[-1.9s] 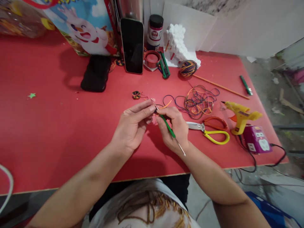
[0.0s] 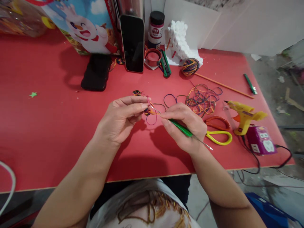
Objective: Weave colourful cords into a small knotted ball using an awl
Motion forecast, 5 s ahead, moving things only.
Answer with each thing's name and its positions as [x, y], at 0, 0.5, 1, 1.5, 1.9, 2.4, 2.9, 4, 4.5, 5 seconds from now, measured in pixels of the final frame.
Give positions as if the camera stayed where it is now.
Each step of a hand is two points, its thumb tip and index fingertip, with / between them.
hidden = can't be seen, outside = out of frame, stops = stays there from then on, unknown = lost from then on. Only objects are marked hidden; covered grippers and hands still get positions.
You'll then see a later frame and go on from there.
green-handled awl: [183, 129] [183, 129] [190, 126] [199, 118] [196, 121] [196, 122] [195, 123] [187, 121] [186, 122] [184, 122]
small knotted cord ball: [148, 111] [148, 112] [147, 115] [151, 115] [150, 113] [152, 113] [153, 114] [157, 110] [155, 110] [153, 111]
left hand: [150, 106]/[148, 100] [151, 106]/[148, 101] [154, 110]/[150, 104] [156, 110]/[153, 104] [155, 108]/[152, 100] [155, 109]/[153, 101] [156, 110]/[154, 101] [160, 110]/[158, 100] [156, 103]/[156, 100] [156, 101]/[151, 102]
right hand: [162, 121]/[159, 120] [162, 122]/[160, 121] [167, 122]/[166, 122] [177, 112]/[175, 112] [172, 115]/[171, 115] [172, 116]/[170, 114] [171, 116]/[170, 115] [172, 113]/[170, 108] [169, 113]/[168, 110] [165, 115]/[165, 112]

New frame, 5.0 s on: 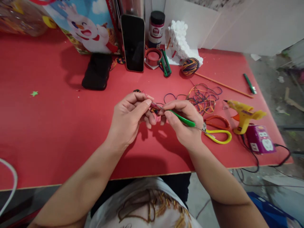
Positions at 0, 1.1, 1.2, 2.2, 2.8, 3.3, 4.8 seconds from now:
green-handled awl: [184, 120] [191, 120] [191, 120] [188, 122] [186, 121] [176, 128] [176, 126]
left hand: [157, 99]/[152, 101] [159, 103]/[150, 100] [158, 105]/[152, 103] [160, 105]/[158, 102] [159, 105]/[156, 102] [160, 105]/[155, 102] [156, 105]/[156, 101]
right hand: [166, 114]/[165, 110] [172, 110]/[172, 108] [172, 110]/[172, 108] [169, 113]/[169, 112] [168, 111]/[167, 110] [161, 114]/[159, 113] [162, 116]/[161, 112]

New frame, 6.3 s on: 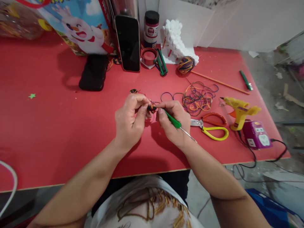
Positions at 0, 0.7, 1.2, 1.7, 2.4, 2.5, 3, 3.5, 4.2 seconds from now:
green-handled awl: [173, 121] [174, 124] [174, 122] [176, 122] [180, 124] [181, 123] [186, 121] [186, 116] [178, 111]
small knotted cord ball: [152, 109] [150, 107] [152, 108] [146, 109] [140, 111] [139, 111] [138, 113] [139, 114] [147, 116]
left hand: [149, 105]/[148, 105] [146, 104]/[147, 105] [147, 105]/[153, 106] [142, 106]/[146, 104] [143, 107]/[140, 104] [144, 108]/[140, 105] [141, 110]/[140, 107] [142, 113]/[142, 109] [147, 111]/[146, 109]

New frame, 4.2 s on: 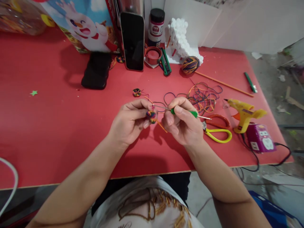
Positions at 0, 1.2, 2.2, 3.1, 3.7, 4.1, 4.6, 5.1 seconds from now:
green-handled awl: [184, 113] [190, 114] [191, 117] [178, 124] [178, 125] [178, 125] [180, 116] [181, 119]
small knotted cord ball: [152, 117] [164, 110] [155, 109] [160, 113] [161, 115] [158, 118] [159, 113] [160, 116]
left hand: [152, 112]/[151, 109] [164, 111]/[163, 107] [154, 105]/[155, 107] [159, 110]/[161, 111] [163, 112]/[163, 112] [162, 108]/[160, 113] [161, 108]/[161, 110] [162, 109]/[161, 114]
right hand: [175, 106]/[173, 108] [176, 105]/[172, 105] [175, 109]/[171, 108] [162, 114]/[159, 110] [165, 112]/[161, 112] [165, 112]/[161, 112] [160, 111]/[163, 110] [164, 111]/[164, 111]

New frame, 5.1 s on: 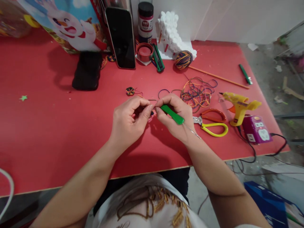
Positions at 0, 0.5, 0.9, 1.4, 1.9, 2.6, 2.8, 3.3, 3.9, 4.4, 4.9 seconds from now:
green-handled awl: [173, 115] [172, 117] [167, 122] [168, 126] [164, 139] [164, 140] [173, 129] [179, 122] [181, 121] [178, 121] [183, 117]
small knotted cord ball: [152, 113] [151, 116] [152, 116] [141, 106] [136, 108] [137, 107] [137, 107] [146, 115] [144, 111] [144, 115] [150, 114]
left hand: [154, 106]/[153, 111] [159, 110]/[153, 110] [153, 111]/[155, 108] [144, 95]/[141, 97] [142, 98]/[139, 99] [146, 99]/[138, 101] [144, 98]/[139, 100] [152, 106]/[149, 111] [152, 105]/[146, 108] [148, 105]/[144, 111] [156, 104]/[154, 111]
right hand: [156, 109]/[156, 108] [156, 109]/[155, 110] [156, 110]/[153, 111] [146, 116]/[146, 115] [144, 124]/[144, 126] [148, 124]/[150, 130] [154, 114]/[150, 115] [160, 108]/[156, 106] [160, 108]/[157, 105] [157, 109]/[153, 105] [164, 102]/[159, 104]

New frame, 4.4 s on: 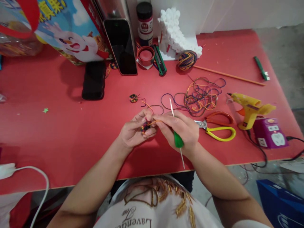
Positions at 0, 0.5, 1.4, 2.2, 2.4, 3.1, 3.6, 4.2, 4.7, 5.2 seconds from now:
green-handled awl: [177, 135] [183, 130] [169, 123] [178, 119] [178, 117] [174, 119] [175, 120] [178, 130] [178, 128] [176, 130]
small knotted cord ball: [145, 128] [151, 127] [149, 115] [158, 121] [160, 122] [152, 118] [157, 120] [151, 116] [152, 117] [152, 119]
left hand: [148, 119]/[145, 122] [156, 119]/[155, 123] [151, 111]/[146, 107] [161, 124]/[155, 115] [163, 125]/[157, 116] [160, 120]/[150, 110] [159, 119]/[155, 115] [152, 113]/[148, 109] [153, 114]/[149, 110] [154, 117]/[151, 112]
right hand: [157, 122]/[153, 119] [164, 114]/[159, 116] [149, 121]/[152, 111] [158, 112]/[158, 111] [158, 114]/[161, 113] [153, 117]/[154, 113] [155, 115]/[154, 111] [166, 117]/[158, 114] [166, 115]/[159, 113] [164, 118]/[157, 116]

